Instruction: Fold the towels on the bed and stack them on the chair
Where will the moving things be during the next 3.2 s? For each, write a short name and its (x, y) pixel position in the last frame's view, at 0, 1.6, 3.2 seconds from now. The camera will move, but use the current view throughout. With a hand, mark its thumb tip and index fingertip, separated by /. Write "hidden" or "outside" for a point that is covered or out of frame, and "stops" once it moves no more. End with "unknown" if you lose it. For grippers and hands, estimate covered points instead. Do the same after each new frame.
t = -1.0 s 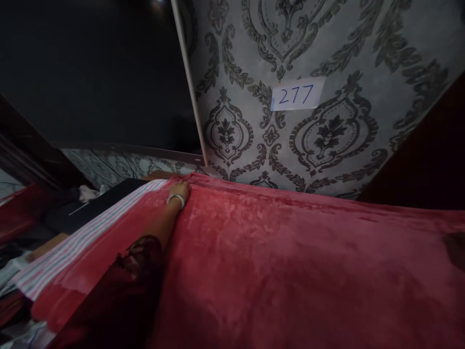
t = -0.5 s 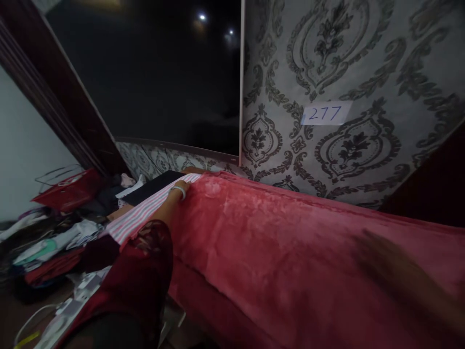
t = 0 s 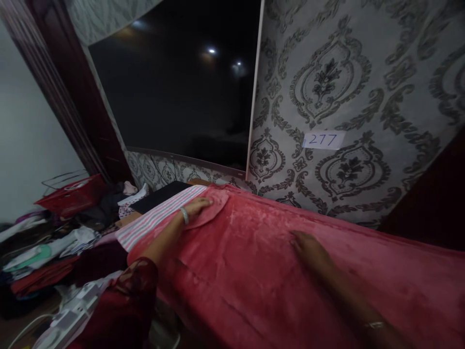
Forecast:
pink plush towel: hidden (313, 273) (323, 318)
right hand: (295, 242)/(290, 236) (293, 241)/(288, 236) (374, 295)/(351, 277)

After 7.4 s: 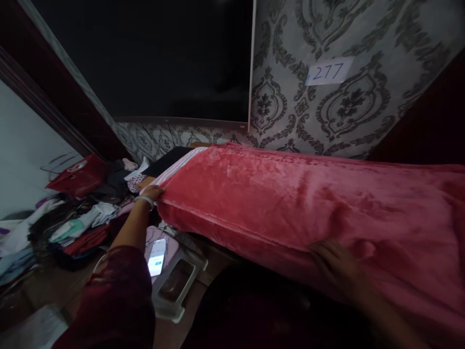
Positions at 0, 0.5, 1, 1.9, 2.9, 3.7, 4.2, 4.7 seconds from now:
pink plush towel: (320, 213) (317, 212) (307, 201) (287, 182) (282, 177) (300, 196) (298, 196) (302, 199)
left hand: (166, 189)/(163, 190) (184, 172)/(176, 163) (227, 196)/(226, 181) (207, 151)/(205, 157) (205, 144)/(205, 142) (213, 154)/(210, 149) (250, 164)/(252, 157) (249, 161)/(249, 155)
right hand: (316, 253)/(304, 250) (297, 226)/(291, 225) (251, 209)/(249, 206) (232, 198)/(225, 183) (233, 199)/(225, 184) (230, 191)/(227, 177) (231, 190)/(227, 177) (247, 197)/(244, 185)

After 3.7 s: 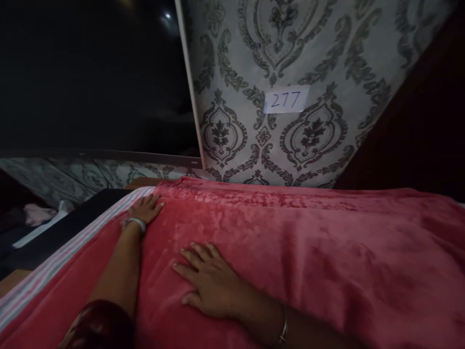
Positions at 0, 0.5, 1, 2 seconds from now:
pink plush towel: (291, 267) (289, 269) (293, 268) (288, 255)
left hand: (161, 204)/(158, 195) (215, 215)/(217, 202) (213, 211)/(213, 199) (256, 211)/(251, 198)
right hand: (177, 305)/(173, 265) (179, 300)/(175, 263) (211, 310)/(205, 274) outside

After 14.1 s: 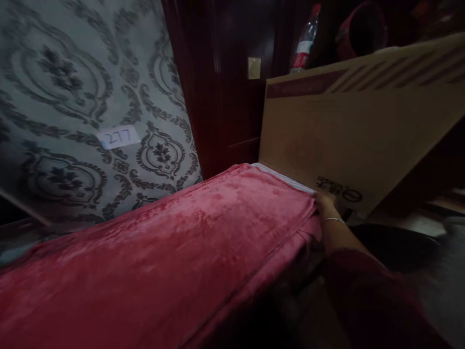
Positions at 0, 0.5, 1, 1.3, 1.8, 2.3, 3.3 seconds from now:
pink plush towel: hidden hidden (202, 224) (208, 220) (232, 214) (241, 212) (173, 280)

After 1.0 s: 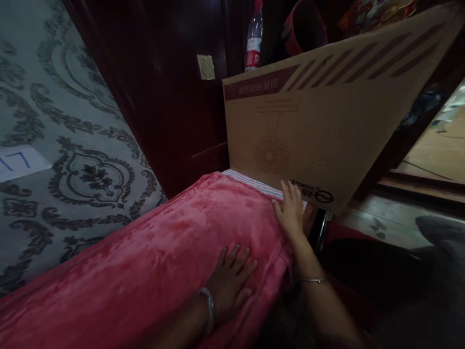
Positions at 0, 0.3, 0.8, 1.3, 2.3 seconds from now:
pink plush towel: (156, 276) (169, 263) (203, 243) (214, 238) outside
left hand: (250, 297)/(259, 264) (231, 229)/(235, 227) unknown
right hand: (279, 202)/(285, 187) (266, 214)/(271, 204) (267, 215)/(271, 204) (267, 214)/(272, 203) (255, 219)/(259, 204)

